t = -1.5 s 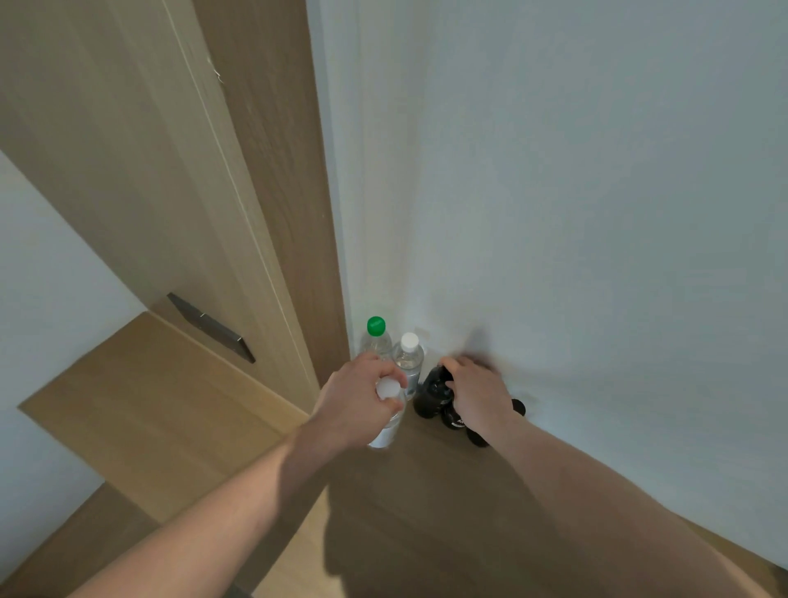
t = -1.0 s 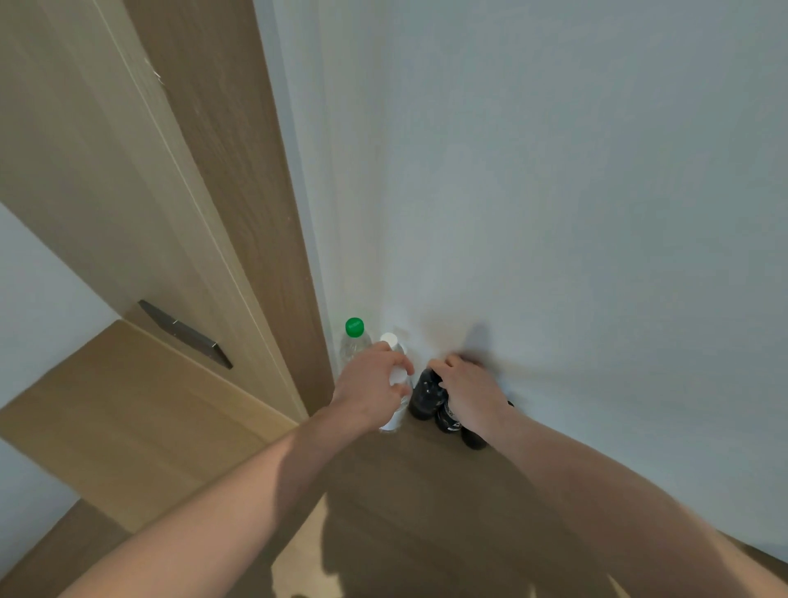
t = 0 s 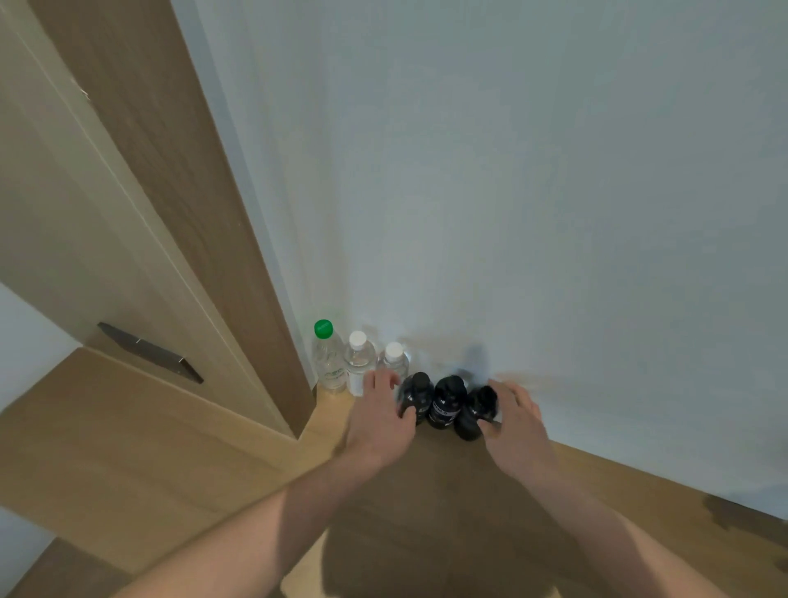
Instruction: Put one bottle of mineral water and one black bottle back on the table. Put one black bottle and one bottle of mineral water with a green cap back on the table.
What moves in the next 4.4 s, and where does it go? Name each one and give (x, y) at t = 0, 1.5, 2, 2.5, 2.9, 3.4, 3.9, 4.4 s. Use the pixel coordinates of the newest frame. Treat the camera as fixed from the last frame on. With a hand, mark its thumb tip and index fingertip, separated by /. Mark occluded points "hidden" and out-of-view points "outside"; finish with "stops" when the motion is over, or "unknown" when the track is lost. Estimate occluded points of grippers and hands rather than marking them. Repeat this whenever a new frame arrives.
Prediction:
left hand: (411, 404)/(399, 377) outside outside unknown
right hand: (483, 419)/(491, 381) outside/(658, 586) outside unknown

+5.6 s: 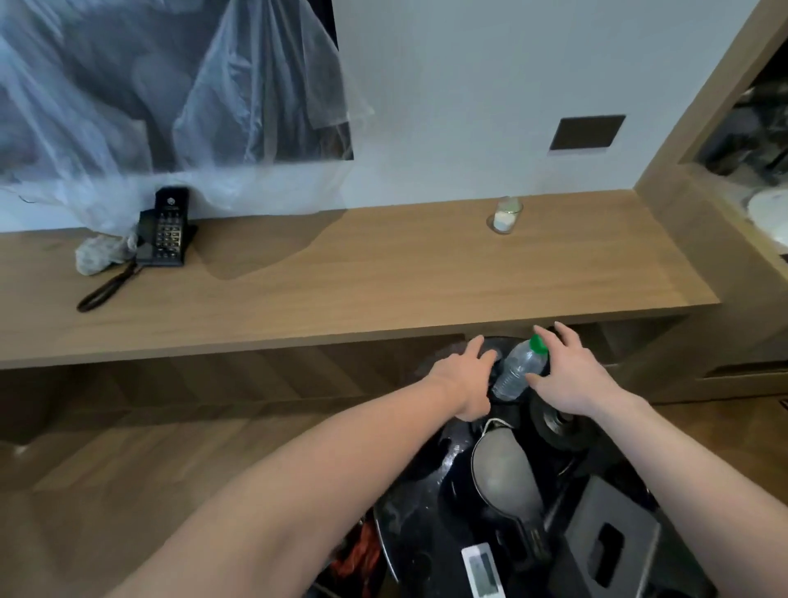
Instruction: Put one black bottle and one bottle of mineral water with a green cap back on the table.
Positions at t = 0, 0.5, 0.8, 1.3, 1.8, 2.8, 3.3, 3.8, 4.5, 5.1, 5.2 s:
small black bottle: (490, 374) (475, 380) (401, 400) (4, 585) outside outside outside outside outside outside outside
clear water bottle with green cap: (520, 369) (509, 375) (468, 366) (174, 499) outside outside outside outside outside outside outside
left hand: (473, 398)/(490, 350) (458, 390)/(472, 376) (394, 391)/(401, 381) outside outside outside outside outside outside outside outside
right hand: (526, 375)/(538, 329) (517, 375)/(510, 358) (464, 366)/(457, 350) (102, 512)/(84, 491) outside outside outside outside outside outside outside

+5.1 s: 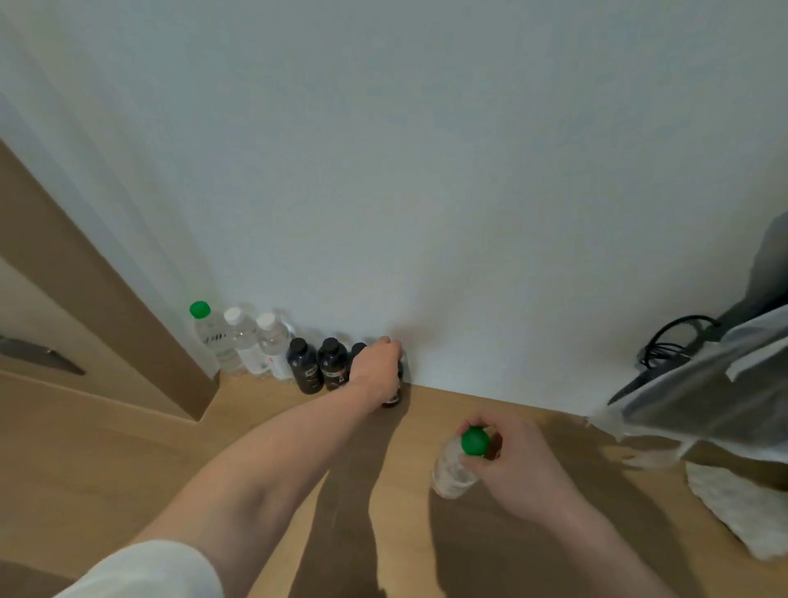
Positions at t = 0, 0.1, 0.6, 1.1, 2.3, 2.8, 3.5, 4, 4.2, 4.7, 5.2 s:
small black bottle: (304, 366) (304, 366) (304, 366) (305, 364) (334, 359) (335, 357) (355, 362) (345, 363) stops
small black bottle: (334, 364) (334, 364) (334, 364) (334, 364) (361, 367) (359, 367) (380, 371) (374, 368) stops
small black bottle: (358, 356) (358, 356) (358, 356) (358, 356) (388, 381) (388, 381) (409, 383) stops
small black bottle: (393, 382) (391, 382) (384, 376) (374, 370) (412, 378) (411, 372) (428, 378) (433, 383) stops
clear water bottle with green cap: (459, 466) (450, 465) (417, 471) (408, 469) (408, 469) (408, 469) (408, 469) (416, 473) (385, 448) (308, 357) (312, 348)
left hand: (388, 372)/(396, 358) (388, 367)/(395, 353) (380, 370)/(392, 360) (310, 381)/(290, 364) (348, 367)/(320, 361) (355, 357)/(337, 359) (373, 360)/(360, 364) (412, 473)/(430, 437) (373, 427)/(380, 403) (304, 336)/(310, 319) (294, 350)/(305, 318)
right hand: (467, 461)/(459, 441) (460, 459)/(451, 441) (418, 467)/(409, 450) (391, 420)/(405, 403) (417, 370)/(419, 360) (386, 382)/(399, 358) (410, 364)/(425, 358) (439, 405)/(452, 378) (442, 407)/(456, 381) (426, 393)/(446, 376) (418, 395)/(445, 383)

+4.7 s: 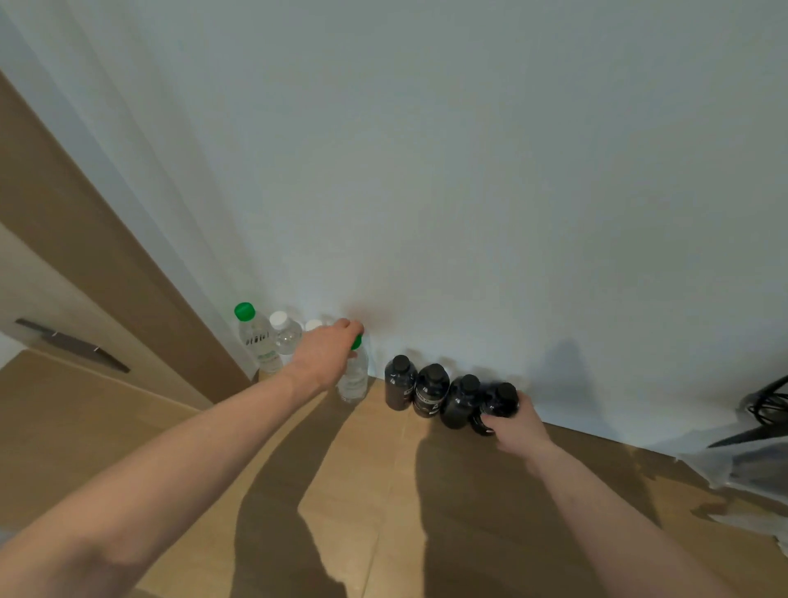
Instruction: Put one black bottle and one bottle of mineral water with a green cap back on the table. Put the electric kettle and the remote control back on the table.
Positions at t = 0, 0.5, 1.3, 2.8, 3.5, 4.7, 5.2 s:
small black bottle: (495, 407) (491, 404) (477, 400) stops
left hand: (353, 348)/(358, 329) (342, 362)/(354, 328) (381, 446)/(412, 379) unknown
right hand: (480, 417)/(500, 397) (470, 417)/(498, 403) (461, 415)/(496, 393) unknown

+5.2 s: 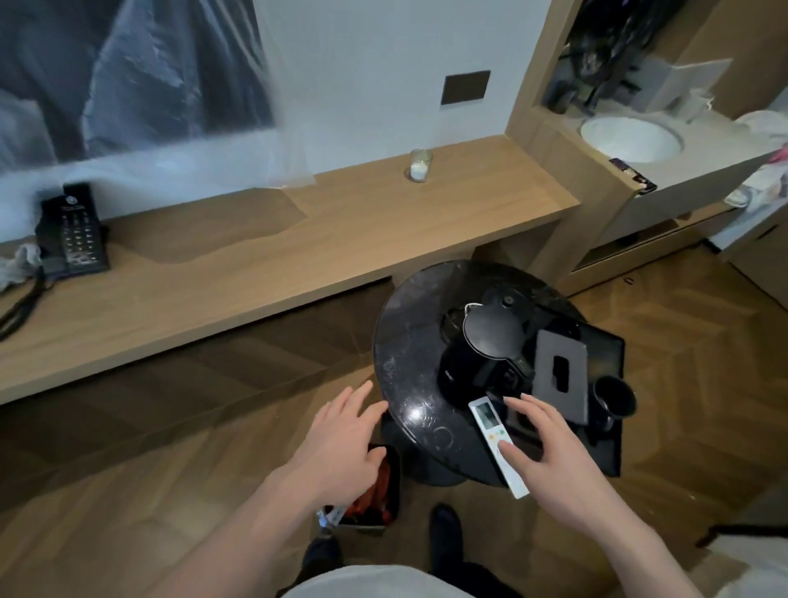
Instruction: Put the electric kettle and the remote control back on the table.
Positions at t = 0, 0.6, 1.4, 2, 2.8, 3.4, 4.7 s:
black electric kettle: (480, 353) (480, 353) (471, 338) (432, 353) (379, 397) (376, 417) outside
white remote control: (499, 446) (499, 446) (499, 446) (507, 447) (495, 433) (483, 450) outside
left hand: (386, 441)/(389, 389) (543, 375)/(509, 378) (505, 366)/(500, 365) (452, 382)/(460, 384) (411, 449)/(385, 442) (393, 470)/(401, 479) outside
right hand: (501, 441)/(503, 397) (579, 407)/(572, 377) (560, 422)/(547, 395) (504, 420)/(489, 397) (493, 480)/(494, 428) (489, 482)/(494, 457) outside

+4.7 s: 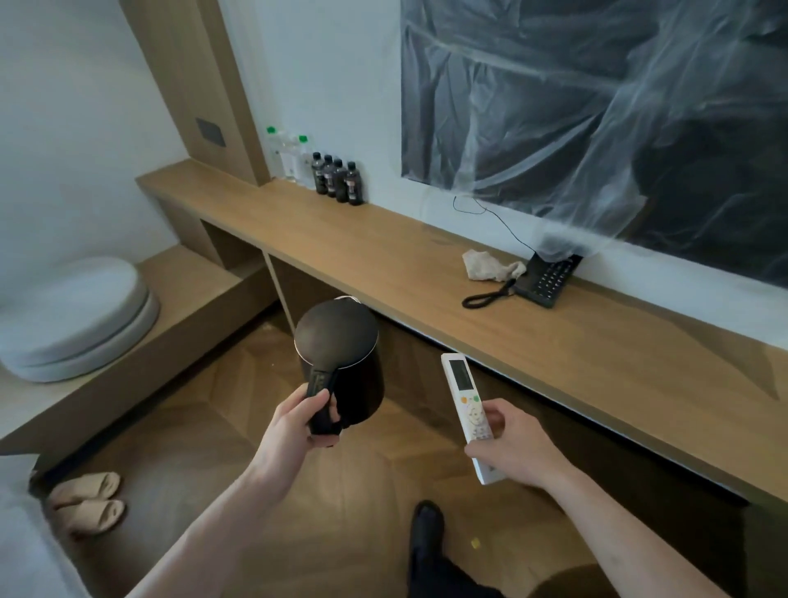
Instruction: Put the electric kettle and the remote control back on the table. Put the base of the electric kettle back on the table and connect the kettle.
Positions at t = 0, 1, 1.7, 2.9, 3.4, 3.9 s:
black electric kettle: (341, 360) (350, 230) (366, 210) (383, 203) stops
white remote control: (473, 417) (412, 265) (426, 251) (436, 245) stops
left hand: (326, 394)/(333, 409) (336, 225)/(337, 233) (356, 203)/(356, 209) (352, 201)/(358, 200) (307, 249)/(327, 240) (368, 312)/(401, 291)
right hand: (466, 447)/(472, 409) (402, 272)/(413, 268) (413, 254)/(424, 256) (389, 242)/(404, 236) (343, 258)/(367, 249) (386, 358)/(430, 337)

